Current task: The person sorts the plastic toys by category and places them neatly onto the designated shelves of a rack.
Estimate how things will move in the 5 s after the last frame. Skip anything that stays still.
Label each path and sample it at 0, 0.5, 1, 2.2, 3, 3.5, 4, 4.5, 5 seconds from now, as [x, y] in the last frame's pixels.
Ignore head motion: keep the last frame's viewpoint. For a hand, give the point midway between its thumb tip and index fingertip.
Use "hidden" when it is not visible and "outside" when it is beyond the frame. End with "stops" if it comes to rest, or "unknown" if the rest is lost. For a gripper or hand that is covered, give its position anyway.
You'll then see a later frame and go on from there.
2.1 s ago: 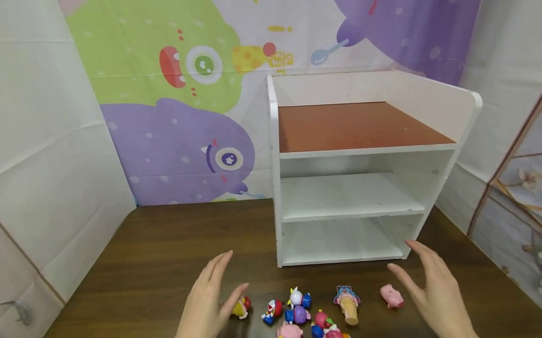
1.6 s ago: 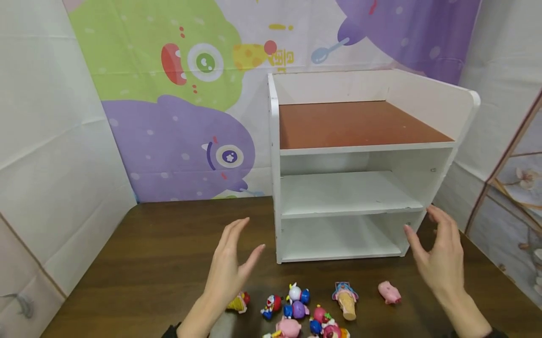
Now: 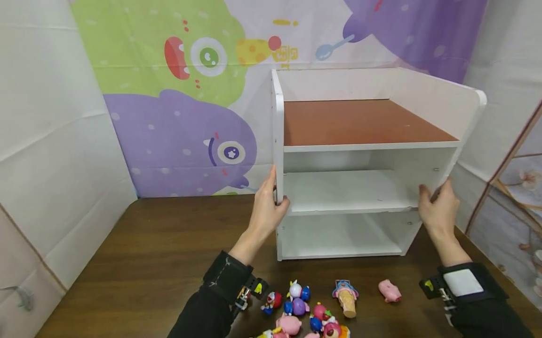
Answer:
white shelf rack with brown top: [356, 166] [352, 166] [329, 167] [301, 168] stops
left hand: [276, 181] [272, 181] [254, 182] [231, 189] stops
right hand: [419, 181] [415, 182] [393, 182] [368, 184] [369, 207] [370, 244] [377, 273] [378, 283] [375, 284]

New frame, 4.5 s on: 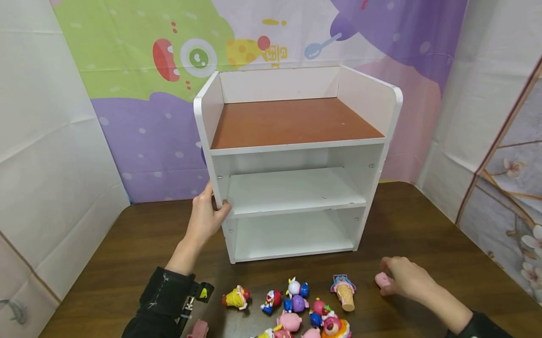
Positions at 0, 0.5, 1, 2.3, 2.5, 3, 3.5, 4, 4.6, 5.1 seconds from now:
pink toy pig: [384, 281] [382, 280] [370, 284] [373, 287] [373, 287] [369, 285] [369, 284] [370, 285] stops
right hand: [373, 277] [371, 278] [360, 278] [364, 275] [363, 274] [360, 280] [360, 275] [361, 276] [366, 279] [361, 275]

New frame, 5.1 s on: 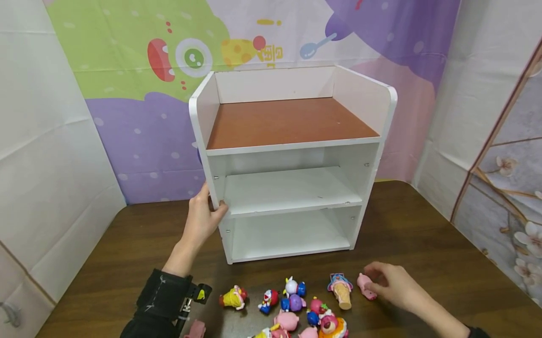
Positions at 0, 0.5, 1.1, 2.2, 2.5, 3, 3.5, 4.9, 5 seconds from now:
pink toy pig: [367, 286] [366, 284] [366, 283] [372, 257] [373, 237] [369, 199] [363, 157] [352, 120] [351, 119]
right hand: [357, 274] [355, 278] [354, 278] [359, 251] [359, 233] [356, 199] [353, 156] [348, 121] [348, 122]

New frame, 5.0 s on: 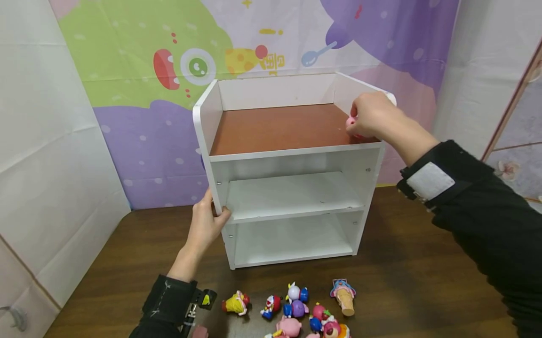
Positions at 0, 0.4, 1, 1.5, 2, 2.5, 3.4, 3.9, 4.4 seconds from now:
right hand: [348, 127] [348, 128] [345, 117] [348, 118] [343, 169] [326, 228] [300, 315] [297, 329] [298, 335]

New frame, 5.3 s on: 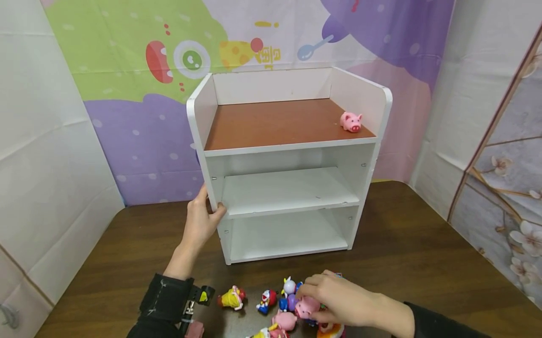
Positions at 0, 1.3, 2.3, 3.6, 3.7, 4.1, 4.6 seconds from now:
pink toy pig: [307, 307] [319, 271] [319, 274] [316, 278] stops
right hand: [299, 302] [309, 267] [310, 264] [308, 275] stops

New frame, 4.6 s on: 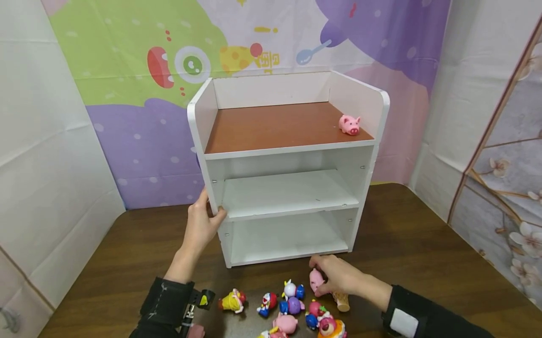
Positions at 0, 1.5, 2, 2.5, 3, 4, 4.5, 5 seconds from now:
pink toy pig: [318, 281] [323, 223] [330, 186] [332, 149] [323, 130] [317, 127] stops
right hand: [308, 276] [313, 220] [320, 188] [321, 152] [314, 132] [308, 127] [307, 119] [313, 115]

